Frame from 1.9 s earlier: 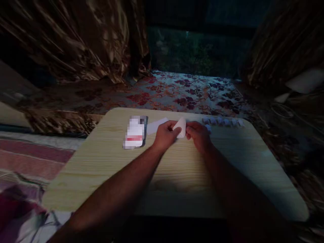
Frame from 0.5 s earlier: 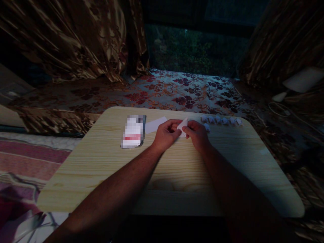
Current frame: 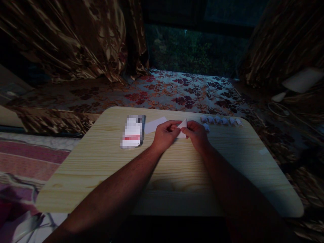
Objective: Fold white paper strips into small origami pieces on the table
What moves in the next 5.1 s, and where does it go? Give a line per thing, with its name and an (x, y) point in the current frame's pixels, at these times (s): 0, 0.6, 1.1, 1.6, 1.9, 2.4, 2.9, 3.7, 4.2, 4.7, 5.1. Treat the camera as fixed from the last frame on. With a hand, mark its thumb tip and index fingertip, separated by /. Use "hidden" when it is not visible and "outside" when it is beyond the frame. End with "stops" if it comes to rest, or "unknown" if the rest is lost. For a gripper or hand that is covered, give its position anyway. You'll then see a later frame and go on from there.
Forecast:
right hand: (181, 129)/(183, 129) (183, 128)/(183, 129) (185, 126)/(185, 130) (185, 126)/(185, 130) (186, 125)/(187, 130) (186, 125)/(187, 129) (185, 125)/(187, 129) (187, 125)/(188, 129) stops

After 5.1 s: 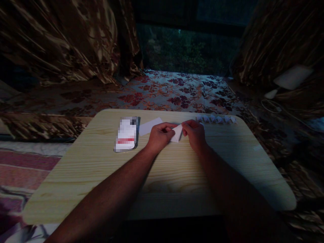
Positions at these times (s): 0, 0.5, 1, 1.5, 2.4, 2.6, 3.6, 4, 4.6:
folded white paper piece: (177, 133) (176, 133) (175, 132) (175, 130) (174, 130) (172, 129) (171, 127) (171, 127) (173, 129)
left hand: (176, 132)/(177, 127) (175, 132)/(177, 126) (175, 131)/(175, 125) (173, 130)/(174, 124) (172, 129)/(173, 123) (171, 128)/(171, 122) (168, 126)/(169, 120) (169, 127)/(170, 121) (172, 129)/(172, 122)
right hand: (182, 123)/(183, 128) (180, 124)/(180, 129) (179, 126)/(179, 131) (178, 128)/(179, 133) (176, 130)/(178, 135) (176, 132)/(177, 136) (175, 135)/(177, 139) (174, 134)/(176, 139) (176, 132)/(177, 138)

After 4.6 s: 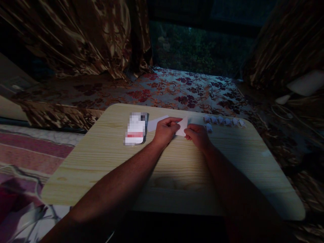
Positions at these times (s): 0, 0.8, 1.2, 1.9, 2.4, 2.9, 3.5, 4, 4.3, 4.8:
folded white paper piece: (182, 127) (184, 130) stops
left hand: (181, 127)/(182, 120) (183, 129)/(184, 122) stops
right hand: (185, 131)/(186, 136) (187, 129)/(188, 136) (188, 127)/(189, 134) (190, 126)/(192, 133) (191, 125)/(190, 131) (192, 125)/(190, 130) (192, 125)/(189, 126) (192, 124)/(190, 124) (192, 123)/(189, 124) (190, 126)/(191, 128)

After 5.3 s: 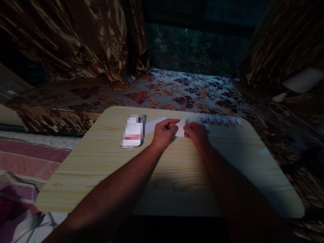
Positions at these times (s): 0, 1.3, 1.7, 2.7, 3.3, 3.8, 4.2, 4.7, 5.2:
left hand: (178, 128)/(179, 122) (179, 129)/(180, 124) (178, 129)/(179, 124) (180, 128)/(178, 126) (182, 128)/(180, 126) (179, 124)/(178, 125) (181, 125)/(178, 127) stops

